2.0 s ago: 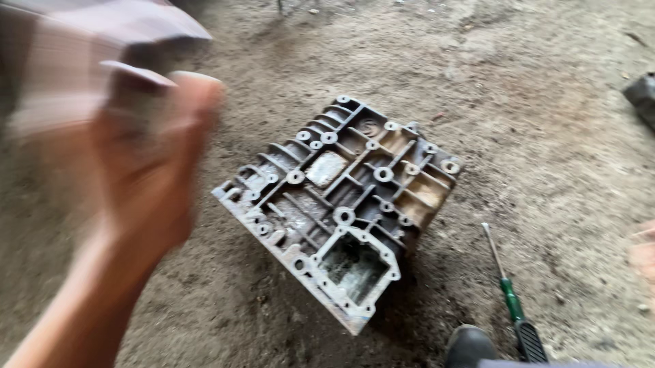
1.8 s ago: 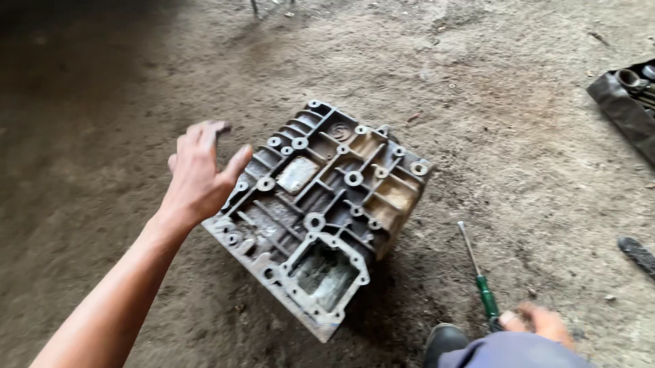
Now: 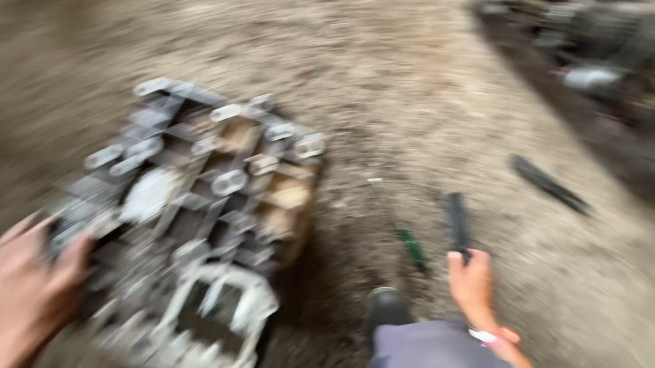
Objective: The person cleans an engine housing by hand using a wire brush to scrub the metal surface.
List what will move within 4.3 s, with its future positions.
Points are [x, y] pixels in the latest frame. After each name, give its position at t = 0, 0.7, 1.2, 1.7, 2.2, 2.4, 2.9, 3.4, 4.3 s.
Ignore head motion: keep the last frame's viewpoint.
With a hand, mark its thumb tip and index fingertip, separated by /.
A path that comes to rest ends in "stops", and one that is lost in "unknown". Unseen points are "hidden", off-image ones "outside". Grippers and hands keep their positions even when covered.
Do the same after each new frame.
black-handled wire brush: [457, 227] [335, 232] [260, 267] [358, 275] [362, 285] [359, 279] [348, 287] [306, 292] [306, 288]
left hand: [85, 248]/[42, 235] [44, 253]/outside [46, 255]/[2, 241] [54, 256]/[0, 241] [41, 264]/outside outside/[137, 318] outside/[234, 331] outside/[237, 327] outside/[243, 325]
right hand: [452, 254]/[467, 252] [351, 269]/[351, 243] [301, 302]/[283, 288] [358, 309]/[354, 293] [376, 312]/[368, 291] [365, 315]/[364, 291] [349, 320]/[355, 296] [303, 316]/[308, 300] [307, 326]/[310, 308]

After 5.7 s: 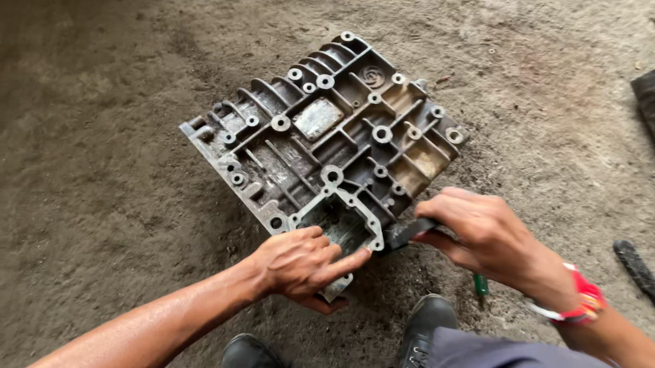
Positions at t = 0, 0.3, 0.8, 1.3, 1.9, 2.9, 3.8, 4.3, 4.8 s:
black-handled wire brush: [409, 233] [411, 233] [420, 228] [392, 244] [439, 244] [399, 264] [578, 244] [435, 349] [360, 287]
left hand: [333, 318]/[363, 249] [332, 320]/[367, 253] [335, 318]/[368, 253] [334, 316]/[367, 249] [335, 315]/[365, 245] [339, 318]/[316, 261] [322, 302]/[316, 256] [334, 288]/[320, 245] [321, 302]/[315, 257]
right hand: [412, 237]/[413, 213] [413, 238]/[410, 219] [421, 238]/[420, 213] [411, 241]/[398, 232] [466, 254]/[471, 237] [408, 276]/[399, 258] [513, 328]/[514, 309] outside [336, 337]/[345, 315]

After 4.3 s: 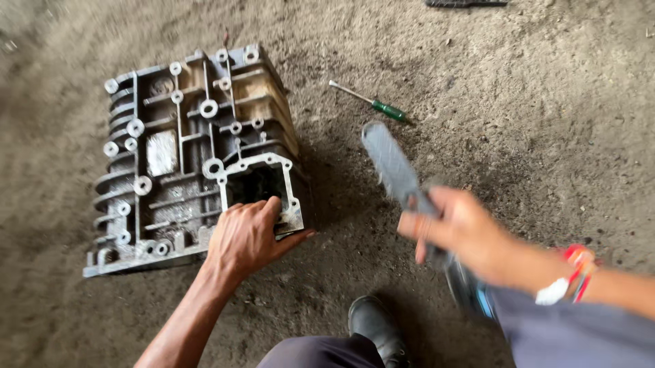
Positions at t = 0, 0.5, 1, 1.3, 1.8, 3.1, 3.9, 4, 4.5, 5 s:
black-handled wire brush: [401, 184] [334, 214] [336, 245] [339, 248] [329, 227] [323, 211] [328, 212] [333, 205] [326, 242] [313, 205]
left hand: [311, 233]/[271, 222] [316, 251]/[277, 232] [315, 258]/[270, 243] [319, 260]/[275, 240] [309, 241]/[266, 230] [311, 240]/[265, 233] [307, 237]/[264, 232] [305, 234]/[263, 230] [306, 240]/[263, 230] [302, 232]/[266, 221]
right hand: [410, 229]/[415, 229] [356, 258]/[350, 242] [345, 280]/[341, 240] [349, 273]/[345, 244] [339, 255]/[334, 228] [337, 248]/[334, 216] [340, 244]/[337, 219] [349, 231]/[343, 206] [330, 266]/[329, 235] [334, 254]/[331, 222]

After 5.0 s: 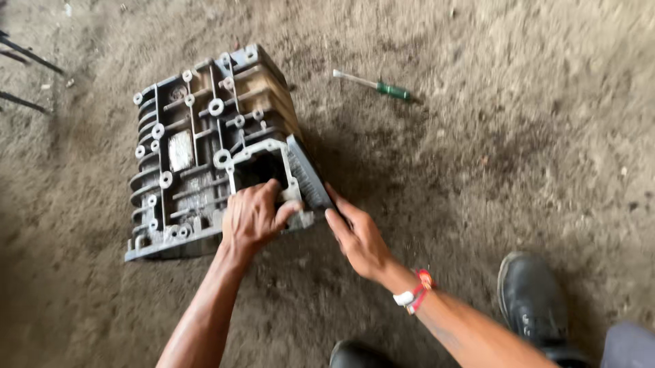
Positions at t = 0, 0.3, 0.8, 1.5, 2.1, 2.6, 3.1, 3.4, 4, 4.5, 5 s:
black-handled wire brush: [311, 180] [304, 174] [333, 175] [350, 152] [275, 174] [279, 157] [284, 146] [277, 154] [269, 155] [271, 192] [271, 176]
left hand: [302, 204]/[272, 201] [297, 203]/[269, 201] [295, 198]/[268, 204] [297, 199]/[266, 209] [314, 213]/[273, 210] [322, 223]/[281, 207] [317, 222]/[277, 207] [318, 225]/[277, 209] [312, 217]/[274, 200] stops
right hand: [335, 222]/[331, 196] [330, 213]/[326, 187] [349, 205]/[353, 177] [341, 134]/[356, 123] [237, 84]/[257, 123] [250, 74]/[268, 114] [267, 75]/[281, 113] [262, 83]/[278, 123] [248, 94]/[273, 132] [250, 119]/[270, 149] [244, 105]/[264, 139]

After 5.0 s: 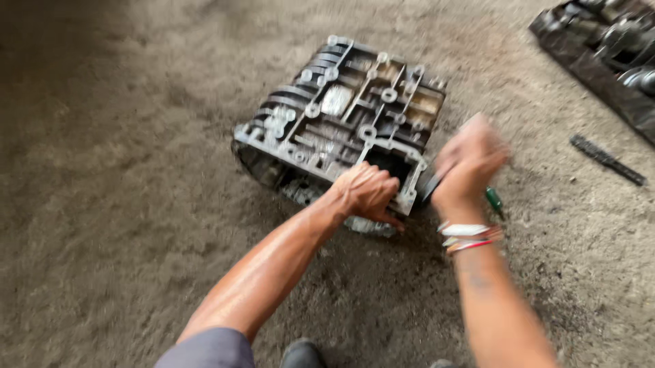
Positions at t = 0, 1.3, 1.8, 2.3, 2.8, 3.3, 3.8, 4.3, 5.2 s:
black-handled wire brush: [432, 185] [446, 173] [439, 175] [432, 178] [502, 213] [493, 196] [463, 194] [462, 214] [467, 213]
left hand: [401, 233]/[375, 194] [401, 233]/[375, 192] [399, 231]/[373, 193] [396, 231]/[373, 191] [394, 221]/[373, 185] [390, 228]/[374, 195] [365, 183]/[355, 194] [379, 215]/[364, 203] [382, 227]/[374, 201]
right hand: [469, 127]/[455, 159] [472, 121]/[458, 152] [454, 130]/[439, 165] [462, 126]/[449, 157] [559, 172]/[535, 193] [521, 161]/[499, 178] [435, 159]/[430, 182] [436, 170]/[427, 181] [451, 153]/[436, 169]

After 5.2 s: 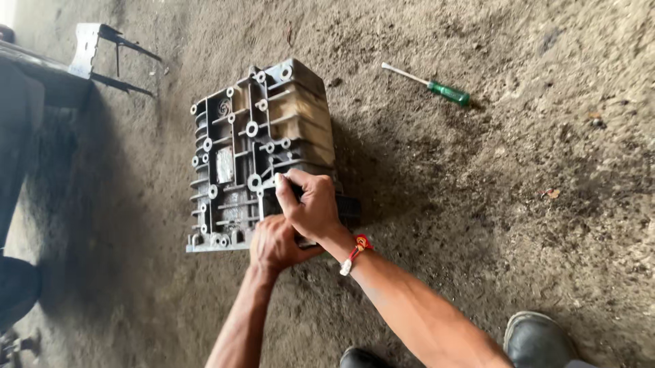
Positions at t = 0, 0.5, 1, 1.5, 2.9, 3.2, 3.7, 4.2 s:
black-handled wire brush: [343, 206] [312, 214] [281, 221] [277, 213] [285, 232] [282, 230] [266, 198] [276, 214]
left hand: [320, 236]/[302, 214] [318, 234]/[289, 218] [318, 230]/[281, 212] [315, 236]/[279, 222] [321, 237]/[286, 220] stops
right hand: [268, 173]/[277, 191] [267, 140]/[279, 161] [243, 143]/[261, 172] [247, 161]/[264, 188] [250, 158]/[268, 191] [246, 150]/[262, 184] [239, 139]/[260, 176] [244, 143]/[265, 175]

